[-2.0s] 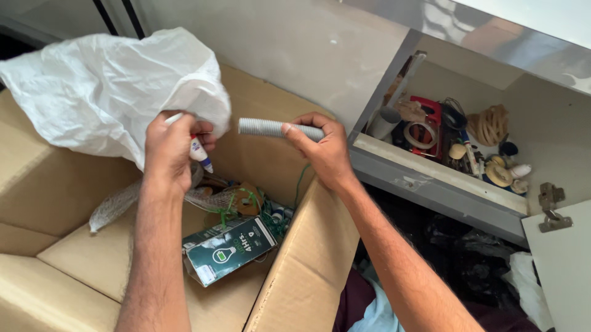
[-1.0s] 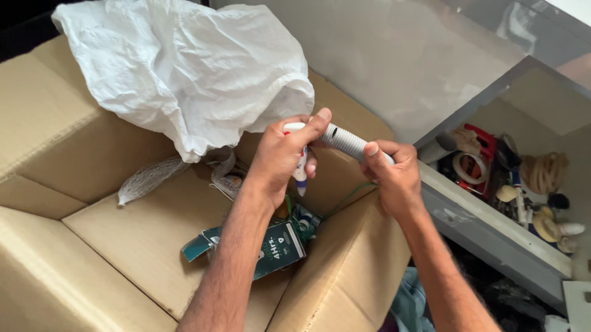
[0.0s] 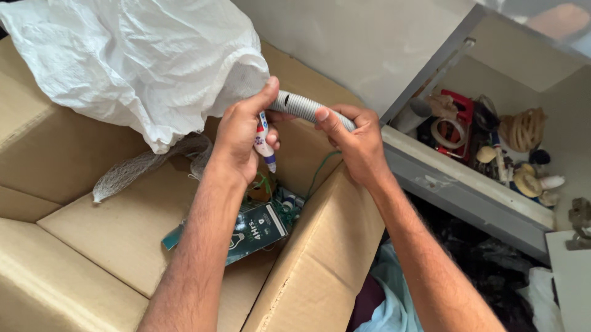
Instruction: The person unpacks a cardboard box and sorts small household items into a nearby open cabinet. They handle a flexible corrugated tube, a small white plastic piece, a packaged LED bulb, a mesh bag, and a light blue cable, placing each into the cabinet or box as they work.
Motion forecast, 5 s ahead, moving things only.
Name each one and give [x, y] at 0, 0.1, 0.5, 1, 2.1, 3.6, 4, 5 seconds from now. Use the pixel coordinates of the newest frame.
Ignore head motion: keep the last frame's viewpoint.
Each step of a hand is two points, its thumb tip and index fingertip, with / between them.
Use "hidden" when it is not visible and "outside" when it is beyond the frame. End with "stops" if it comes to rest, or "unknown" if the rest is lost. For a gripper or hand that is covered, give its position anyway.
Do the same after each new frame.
grey corrugated tube: [307, 109] [308, 109] [305, 107] [300, 105] [284, 86] [312, 86] [314, 78] [303, 112]
small white glue bottle with blue nozzle: [263, 138] [260, 125] [268, 112] [257, 130] [264, 120] [273, 124] [268, 123] [257, 134]
left hand: [274, 77]/[288, 101] [290, 82]/[287, 99] [306, 100]/[279, 85] [273, 81]/[280, 94] [295, 93]/[292, 99] [298, 110]/[278, 108] [293, 99]/[278, 105] [280, 87]/[281, 99]
right hand: [320, 113]/[318, 131] [317, 113]/[316, 128] [314, 116]/[315, 130] [333, 128]/[315, 117] [315, 118]/[311, 111] [321, 105]/[337, 87] [327, 98]/[334, 79] [318, 111]/[313, 125]

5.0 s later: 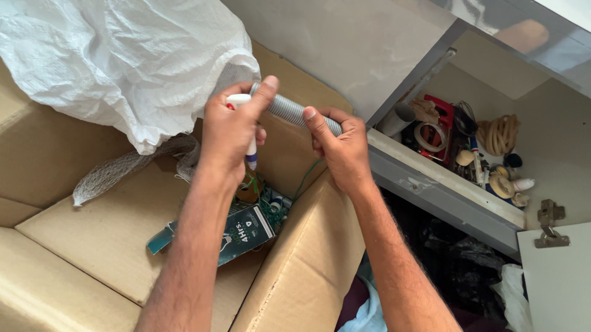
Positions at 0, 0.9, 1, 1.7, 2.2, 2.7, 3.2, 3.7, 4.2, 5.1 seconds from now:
grey corrugated tube: [295, 111] [293, 112] [296, 115] [288, 102] [282, 101] [281, 103] [284, 100] [351, 84] [458, 154] hidden
small white glue bottle with blue nozzle: [248, 132] [250, 140] [253, 144] [248, 135] [238, 125] [242, 134] [240, 129] [282, 115] [447, 152] [424, 115]
left hand: [273, 85]/[272, 97] [267, 86]/[270, 106] [263, 86]/[270, 107] [271, 91]/[271, 99] [260, 77]/[253, 94] [255, 69]/[253, 94] [258, 69]/[261, 95] [310, 107]/[289, 92] [455, 175]/[443, 142] [433, 124]/[422, 120]
right hand: [310, 111]/[304, 124] [308, 113]/[304, 123] [311, 112]/[306, 125] [316, 127]/[314, 105] [306, 126]/[312, 105] [317, 112]/[306, 113] [308, 125]/[316, 107] [345, 122]/[354, 118] [450, 182]/[448, 179] [422, 119]/[414, 112]

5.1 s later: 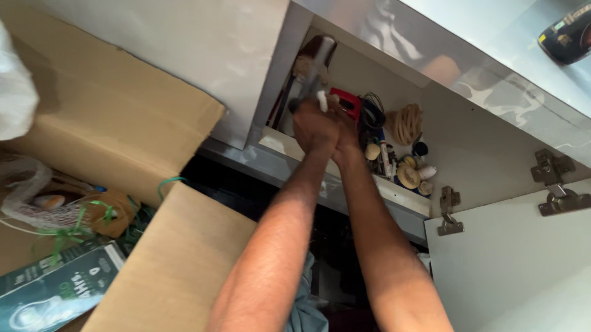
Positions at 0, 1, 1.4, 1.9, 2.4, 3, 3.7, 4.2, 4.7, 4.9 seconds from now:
small white glue bottle with blue nozzle: [322, 101] hidden hidden hidden hidden hidden [45, 215] [50, 209] [47, 209] [46, 213]
white mesh net bag: [28, 189] [28, 189] [28, 189] [28, 189] [28, 189] [28, 189] [28, 189] [28, 189] outside outside
thin light blue cable: hidden hidden hidden hidden hidden hidden hidden hidden outside [9, 255]
left hand: [333, 109]/[322, 107] [346, 105]/[337, 118] [346, 113]/[335, 108] [205, 94]/[204, 97] [74, 136]/[81, 135] [47, 225]/[47, 223] [41, 238]/[32, 231] [88, 241]/[84, 242] outside [22, 209]/outside
right hand: [329, 104]/[322, 98] [356, 98]/[353, 91] [353, 102]/[346, 104] [203, 84]/[209, 77] [59, 166]/[73, 138] [1, 233]/[38, 210] [25, 244]/[52, 220] [25, 227]/[47, 198] [24, 227]/[48, 194] [30, 240]/[48, 207]

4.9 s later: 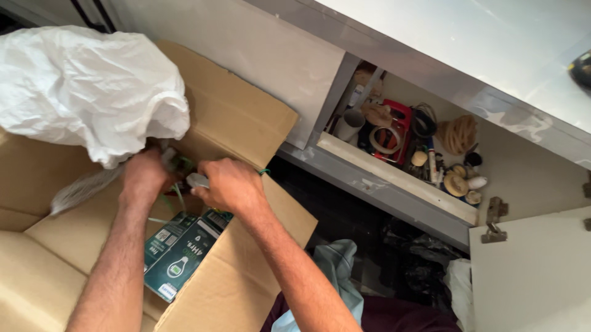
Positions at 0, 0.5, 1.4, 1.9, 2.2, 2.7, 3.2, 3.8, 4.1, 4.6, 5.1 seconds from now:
dark green LED bulb carton: [182, 255] [179, 263] [147, 252] [147, 195] [159, 202] [163, 204] [164, 203] [182, 212] [180, 205] [183, 200] [171, 139]
white mesh net bag: [92, 184] [156, 180] [150, 187] [103, 176] [111, 179] [117, 181] [120, 178] [170, 170] [167, 164] hidden hidden
thin light blue cable: [171, 203] [136, 254] stops
left hand: [175, 177]/[165, 153] [158, 173]/[136, 156] [160, 172]/[144, 159] [116, 192]/[82, 186] [134, 200]/[67, 185] [135, 187]/[72, 188] [138, 185]/[75, 186] [172, 192]/[169, 171] [159, 192]/[143, 172] [176, 194]/[174, 160] [114, 125]/[84, 135]
right hand: [195, 194]/[202, 177] [206, 250]/[217, 214] [157, 235]/[163, 217] [189, 204]/[186, 196] [194, 209]/[193, 200] [193, 210]/[193, 201] [194, 209]/[192, 196] [196, 222]/[181, 165] [194, 228]/[195, 193] [195, 210]/[196, 166] [176, 145]/[187, 131]

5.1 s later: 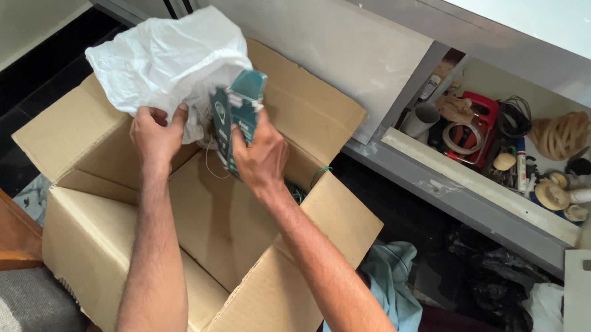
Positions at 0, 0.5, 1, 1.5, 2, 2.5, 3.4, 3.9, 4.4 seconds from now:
dark green LED bulb carton: [235, 123] [237, 171] hidden hidden hidden outside stops
white mesh net bag: hidden hidden [241, 181] [245, 186] [244, 203] [236, 155] [229, 153] [240, 170] [220, 153]
thin light blue cable: [214, 166] [214, 166] [214, 166] [214, 166] [214, 166] [188, 214] [192, 245] stops
left hand: [187, 108]/[164, 116] [188, 112]/[169, 103] [202, 116]/[187, 109] [238, 176]/[236, 153] [253, 185]/[252, 175] [229, 141]/[225, 131] [243, 172]/[247, 157] [252, 184]/[250, 168] [218, 162]/[217, 149]
right hand: [238, 128]/[248, 114] [249, 136]/[241, 134] unknown

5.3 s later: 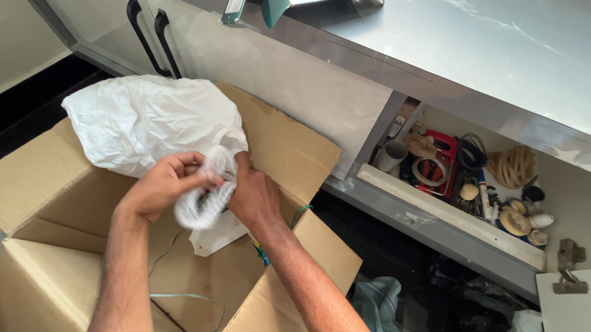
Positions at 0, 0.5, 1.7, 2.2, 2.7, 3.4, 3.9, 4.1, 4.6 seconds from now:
white mesh net bag: [207, 189] [205, 157] [221, 170] [212, 169] [189, 156] [217, 171] [202, 188] [208, 184] [204, 177]
left hand: [206, 179]/[214, 166] [200, 158]/[206, 157] [210, 167]/[223, 169] [214, 160]/[214, 178] [166, 127]/[168, 137] [232, 168]/[231, 182] [198, 137]/[221, 150] [203, 142]/[218, 173] [201, 142]/[221, 163]
right hand: [233, 190]/[238, 160] [219, 195]/[241, 126] [223, 173]/[228, 158] [227, 169]/[222, 168] [224, 167]/[234, 159] [246, 155]/[245, 144] [213, 174]/[213, 162] [220, 170]/[215, 158] [232, 161]/[238, 152]

